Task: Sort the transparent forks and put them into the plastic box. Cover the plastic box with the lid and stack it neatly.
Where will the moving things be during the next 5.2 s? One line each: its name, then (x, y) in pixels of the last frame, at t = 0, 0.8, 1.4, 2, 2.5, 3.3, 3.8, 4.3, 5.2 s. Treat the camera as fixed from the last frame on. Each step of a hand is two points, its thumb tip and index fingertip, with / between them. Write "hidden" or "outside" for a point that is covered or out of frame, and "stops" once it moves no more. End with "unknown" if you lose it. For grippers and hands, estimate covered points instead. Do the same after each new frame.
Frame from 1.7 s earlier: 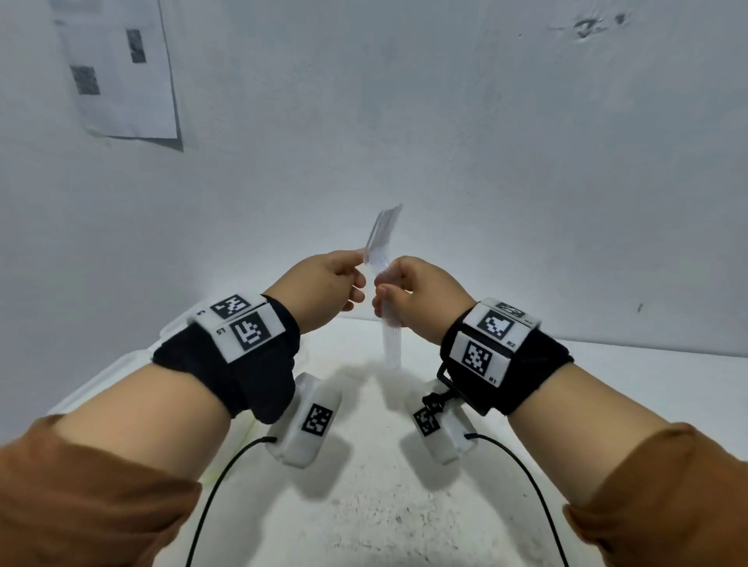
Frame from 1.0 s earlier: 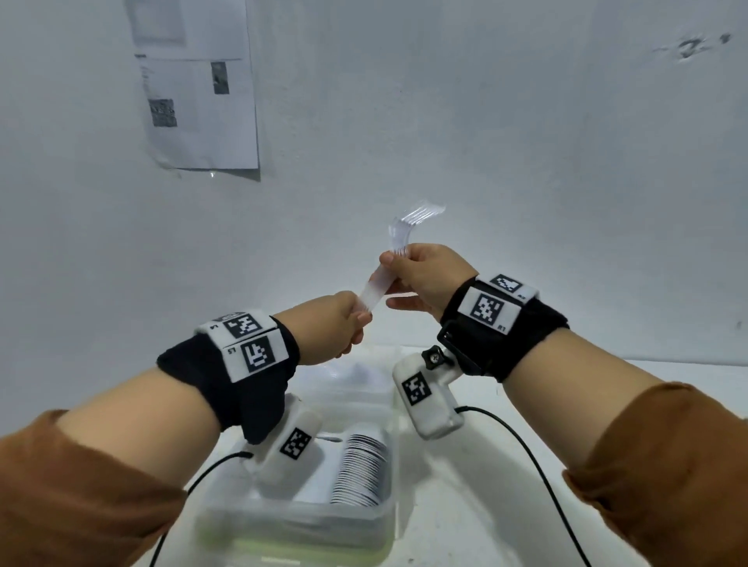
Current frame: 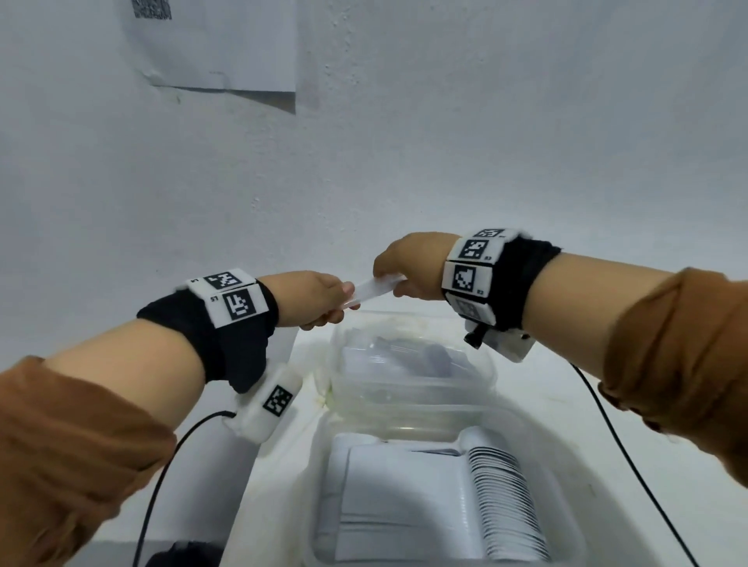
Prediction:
bunch of transparent plastic forks: (379, 288) (390, 296) (378, 327) hidden hidden hidden hidden hidden hidden
clear plastic box of white spoons: (435, 497) (435, 497) (435, 497) (435, 497) (435, 497) (435, 497) (435, 497) (417, 499) (433, 535)
clear lid with green rim: (424, 565) (424, 565) (424, 565) (424, 565) (424, 565) (424, 565) (424, 565) (429, 551) (452, 412)
left hand: (350, 286)/(354, 314) (370, 276)/(352, 274) (356, 370)/(338, 309) (363, 378)/(333, 310) (358, 371)/(335, 304) (336, 437)/(319, 387) (308, 468)/(313, 418) (298, 462)/(316, 401) (306, 486)/(321, 423)
right hand: (393, 283)/(376, 276) (401, 314)/(405, 304) (410, 344)/(410, 331) (403, 339)/(398, 330) (402, 340)/(395, 327) (520, 380)/(507, 381) (542, 502)/(520, 478) (545, 472)/(531, 463) (584, 375)/(582, 390)

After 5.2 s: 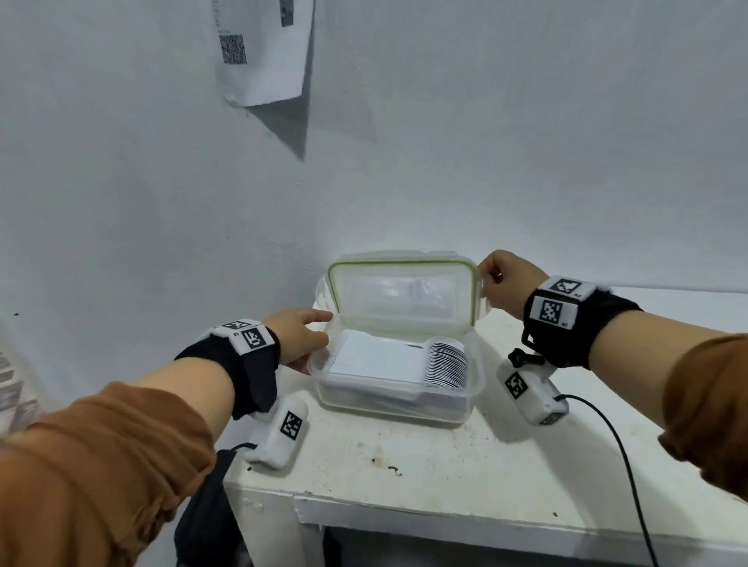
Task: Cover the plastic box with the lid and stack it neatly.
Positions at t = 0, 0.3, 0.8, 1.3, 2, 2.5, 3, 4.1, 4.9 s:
clear lid with green rim: (403, 292) (405, 306) (403, 322) (399, 348) (397, 350) stops
left hand: (321, 334)/(332, 311) (328, 346)/(331, 322) (326, 301)/(330, 314) (328, 338)/(319, 318) (330, 340)/(317, 321) (330, 341)/(321, 322) (332, 343)/(325, 325) (367, 395)/(317, 333) (370, 399)/(332, 341)
right hand: (490, 278)/(480, 280) (488, 295)/(481, 295) (492, 328)/(483, 325) (480, 354)/(480, 337) (468, 352)/(479, 334) (462, 348)/(472, 337) (462, 348)/(470, 360) (446, 337)/(452, 305) (415, 340)/(404, 314)

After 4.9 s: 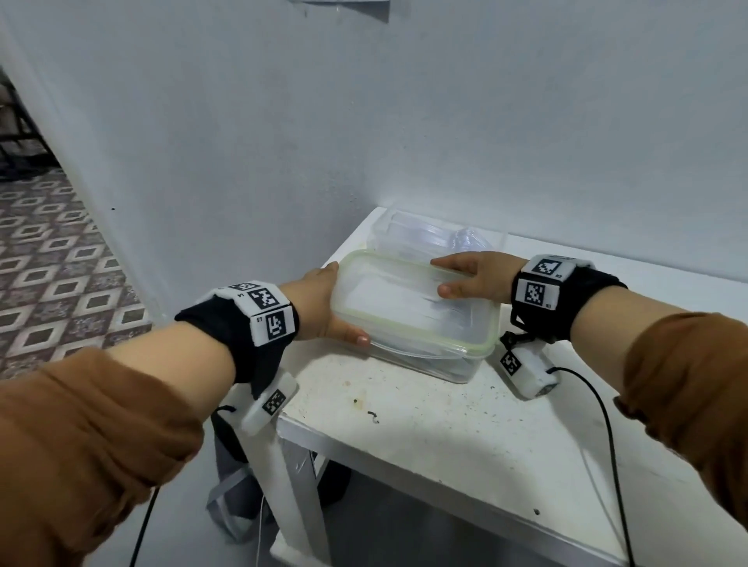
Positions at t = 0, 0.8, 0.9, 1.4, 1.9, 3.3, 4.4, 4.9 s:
clear lid with green rim: hidden hidden hidden (425, 273) (424, 268) (446, 188) (442, 223) (443, 229)
left hand: (368, 341)/(345, 275) (348, 248)/(340, 252) (349, 226)/(347, 226) (384, 212)/(386, 202) (381, 215)/(395, 198) (384, 211)/(385, 199) (388, 201)/(387, 206) (393, 205)/(390, 206)
right hand: (433, 290)/(431, 261) (474, 263)/(473, 263) (502, 249)/(503, 256) (505, 267)/(504, 262) (495, 279)/(502, 273) (522, 199)/(516, 191) (503, 239)/(497, 232) (498, 243)/(505, 232)

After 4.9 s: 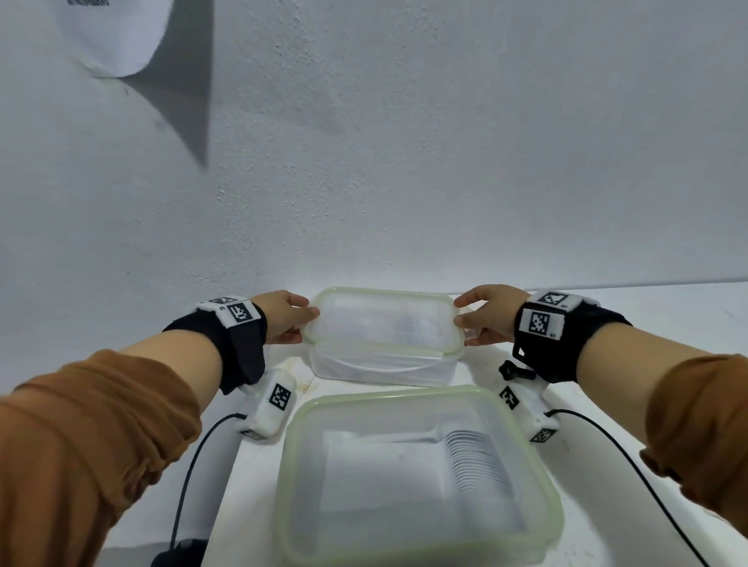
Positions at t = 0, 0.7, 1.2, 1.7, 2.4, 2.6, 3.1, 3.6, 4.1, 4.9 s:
left hand: (317, 309)/(309, 307) (319, 313)/(315, 315) (321, 306)/(318, 313) (321, 312)/(307, 306) (321, 315)/(308, 325) (321, 316)/(314, 321) (350, 375)/(308, 302) (354, 377)/(306, 303) (357, 373)/(307, 304) (354, 362)/(304, 302)
right hand: (456, 324)/(455, 308) (451, 318)/(450, 305) (448, 318)/(454, 308) (445, 313)/(450, 304) (445, 316)/(448, 307) (445, 315)/(448, 308) (427, 303)/(414, 282) (410, 306)/(394, 289) (408, 308)/(392, 292) (430, 327)/(447, 281)

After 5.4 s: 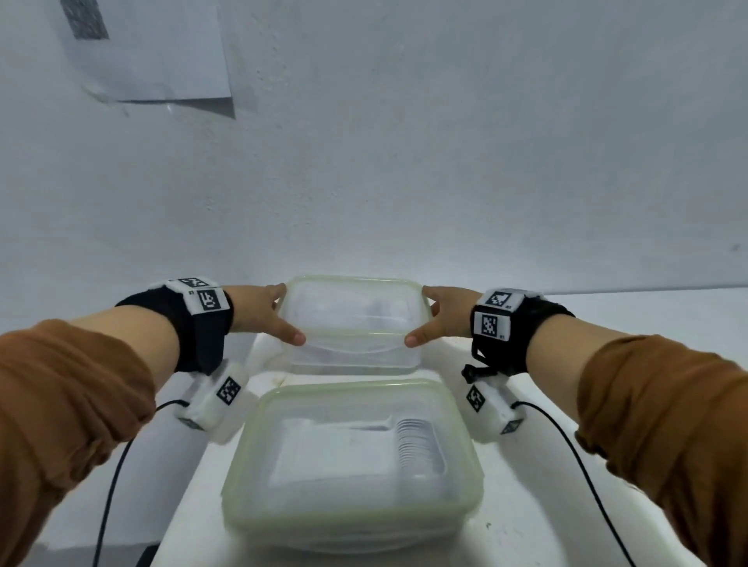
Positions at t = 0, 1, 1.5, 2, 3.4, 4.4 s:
clear plastic box of transparent forks: (353, 326) (595, 295) (585, 311) (566, 306) (564, 300) (564, 300)
clear lid with green rim: (353, 451) (353, 451) (353, 451) (353, 451) (353, 451) (353, 432)
clear lid with green rim: (353, 305) (613, 268) (596, 288) (573, 287) (564, 283) (564, 283)
left hand: (312, 344)/(284, 292) (580, 303)/(522, 271) (574, 319)/(519, 289) (554, 314)/(501, 286) (508, 293)/(493, 301) (305, 486)/(249, 397)
right hand: (402, 341)/(419, 297) (690, 295)/(657, 258) (659, 317)/(627, 280) (628, 311)/(602, 276) (582, 293)/(580, 294) (421, 504)/(445, 382)

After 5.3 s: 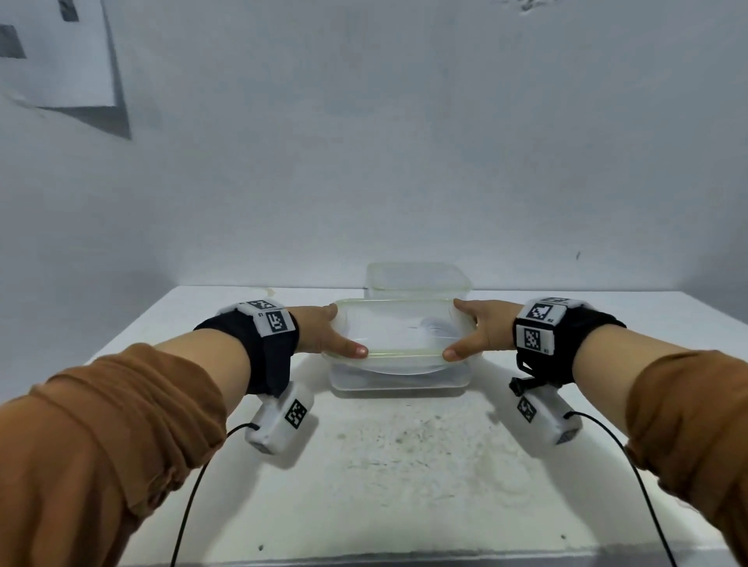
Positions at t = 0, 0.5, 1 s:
clear plastic box of white spoons: (401, 351) (436, 347) (433, 332)
clear lid with green rim: (402, 329) (435, 328) (432, 314)
left hand: (364, 347)/(331, 302) (409, 345)/(368, 306) (405, 330)/(369, 295)
right hand: (440, 354)/(457, 296) (476, 354)/(484, 304) (466, 339)/(471, 298)

